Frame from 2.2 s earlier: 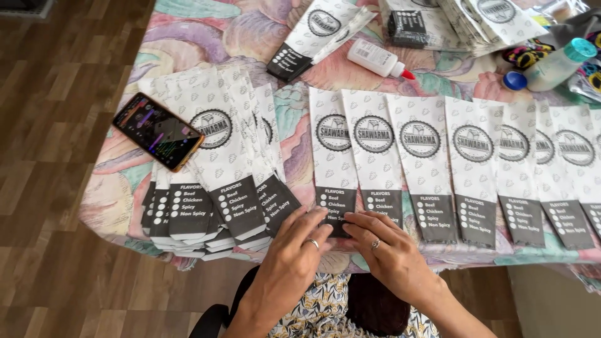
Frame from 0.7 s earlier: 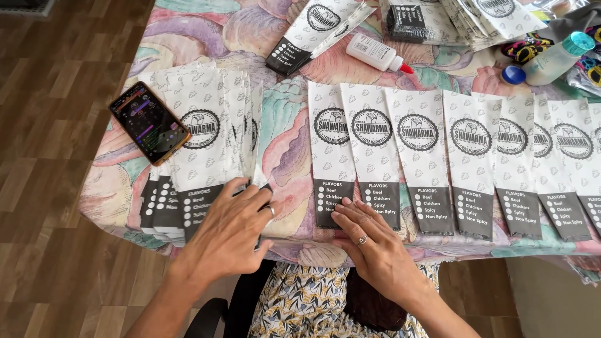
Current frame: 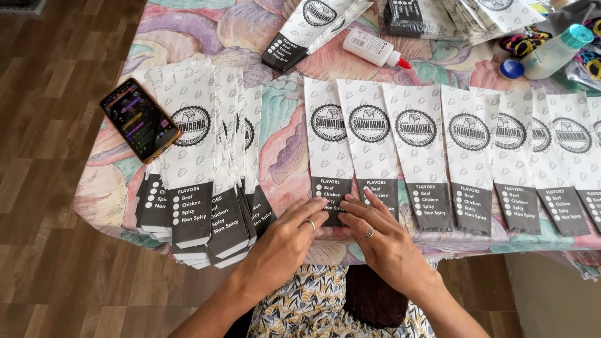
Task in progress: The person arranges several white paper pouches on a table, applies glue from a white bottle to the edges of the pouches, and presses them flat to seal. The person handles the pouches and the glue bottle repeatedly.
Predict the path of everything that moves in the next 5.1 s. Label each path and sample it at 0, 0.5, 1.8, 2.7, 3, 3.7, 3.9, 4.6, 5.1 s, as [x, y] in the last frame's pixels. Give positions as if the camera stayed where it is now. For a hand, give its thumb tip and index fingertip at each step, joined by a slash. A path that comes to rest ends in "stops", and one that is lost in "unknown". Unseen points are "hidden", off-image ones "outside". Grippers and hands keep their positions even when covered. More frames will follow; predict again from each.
left hand: [312, 233]/[326, 216] [309, 232]/[323, 214] [321, 220]/[315, 212] [319, 216]/[311, 206] [310, 214]/[312, 205] [389, 287]/[384, 282] [390, 311]/[377, 282] [419, 330]/[397, 317] [380, 243]/[390, 211]
right hand: [349, 228]/[339, 217] [350, 227]/[350, 224] [332, 223]/[340, 212] [334, 219]/[342, 205] [350, 222]/[346, 208] [404, 287]/[400, 271] [392, 287]/[393, 273] [411, 337]/[418, 317] [397, 240]/[402, 209]

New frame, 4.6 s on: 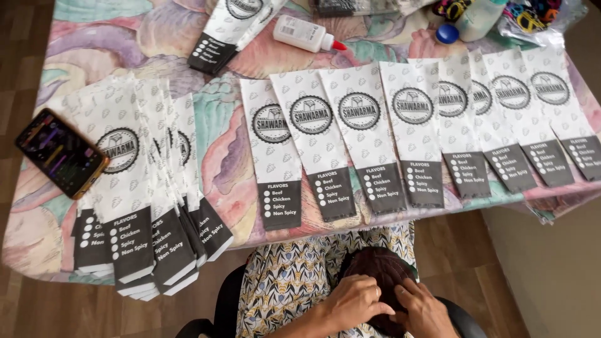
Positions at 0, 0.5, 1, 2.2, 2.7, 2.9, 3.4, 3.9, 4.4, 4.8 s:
left hand: [393, 313]/[372, 304] [334, 241]/[333, 209] [321, 234]/[332, 207] [319, 224]/[308, 234] [317, 231]/[322, 221] [324, 223]/[321, 228] [315, 223]/[322, 216] [318, 221]/[315, 209] [313, 231]/[331, 211] [374, 227]/[377, 212]
right hand: [393, 317]/[397, 297] [347, 237]/[341, 208] [353, 230]/[344, 202] [355, 226]/[354, 221] [351, 219]/[353, 220] [347, 219]/[353, 219] [344, 216]/[341, 208] [355, 215]/[342, 211] [389, 212]/[379, 199] [407, 221]/[398, 213]

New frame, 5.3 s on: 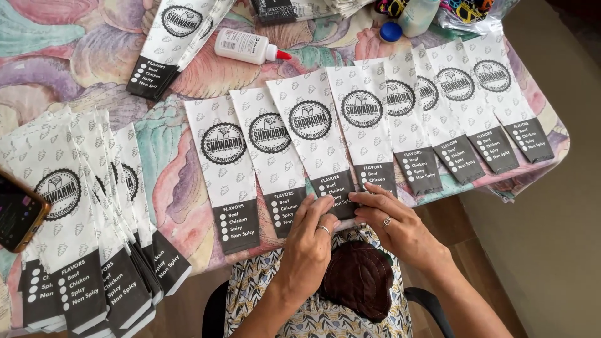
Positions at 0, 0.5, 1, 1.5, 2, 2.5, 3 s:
left hand: [337, 224]/[336, 215] [334, 221]/[330, 217] [336, 215]/[329, 221] [324, 214]/[325, 210] [341, 210]/[335, 194] [327, 213]/[340, 191] [379, 210]/[381, 191]
right hand: [363, 219]/[359, 215] [368, 221]/[358, 215] [352, 209]/[358, 213] [358, 202]/[350, 195] [360, 199]/[353, 189] [389, 195]/[384, 177] [412, 204]/[405, 194]

